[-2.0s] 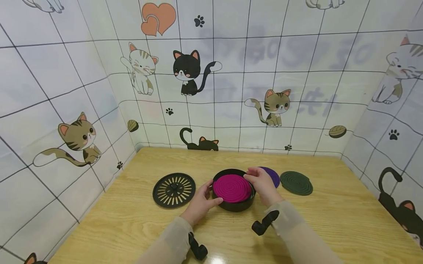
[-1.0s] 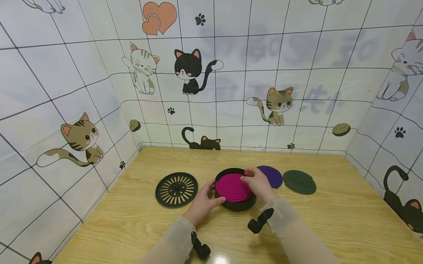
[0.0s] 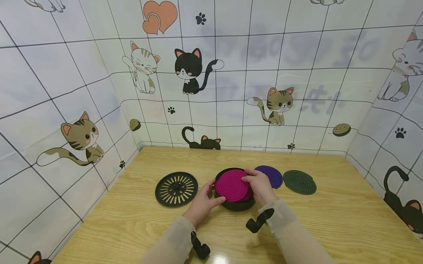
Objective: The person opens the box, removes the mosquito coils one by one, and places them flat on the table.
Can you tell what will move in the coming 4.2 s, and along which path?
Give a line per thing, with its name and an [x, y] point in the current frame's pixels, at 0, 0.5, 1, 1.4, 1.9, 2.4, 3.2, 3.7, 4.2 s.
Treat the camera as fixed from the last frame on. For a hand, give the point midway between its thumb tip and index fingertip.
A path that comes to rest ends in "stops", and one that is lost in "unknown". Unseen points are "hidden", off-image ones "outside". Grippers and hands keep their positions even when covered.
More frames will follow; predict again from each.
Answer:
pink mosquito coil: [233, 186] [233, 185] [233, 185] [233, 185] [233, 185] [234, 185] [239, 178] [264, 174] [288, 175]
right hand: [246, 174] [244, 175] [245, 176] [245, 176] [245, 176] [246, 176] [254, 172] [278, 170] [302, 172]

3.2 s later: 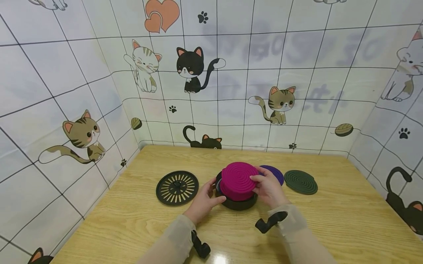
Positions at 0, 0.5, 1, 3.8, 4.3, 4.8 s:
pink mosquito coil: [240, 177] [265, 174] [290, 175] hidden hidden [337, 189]
right hand: [256, 172] [279, 170] [303, 172] unknown

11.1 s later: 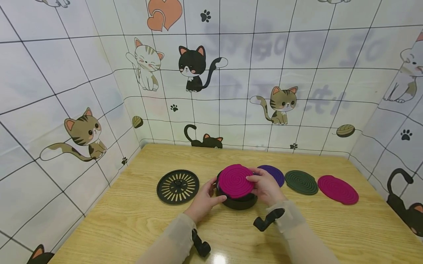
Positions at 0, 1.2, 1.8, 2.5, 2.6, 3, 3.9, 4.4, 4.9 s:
pink mosquito coil: [237, 181] [278, 190] [283, 201] [278, 206] [278, 206] [277, 207] [277, 208] [277, 207] [281, 206]
right hand: [250, 173] [292, 182] [295, 193] [290, 198] [290, 199] [290, 198] [292, 195] [295, 195] [298, 189]

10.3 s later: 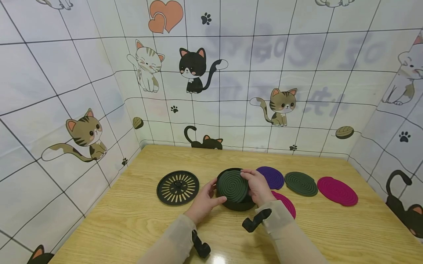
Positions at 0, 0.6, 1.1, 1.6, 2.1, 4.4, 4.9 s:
dark green mosquito coil: [233, 186] [233, 186] [234, 186] [238, 182] [255, 181] hidden hidden
right hand: [244, 172] [243, 175] [245, 175] [251, 172] [268, 173] unknown

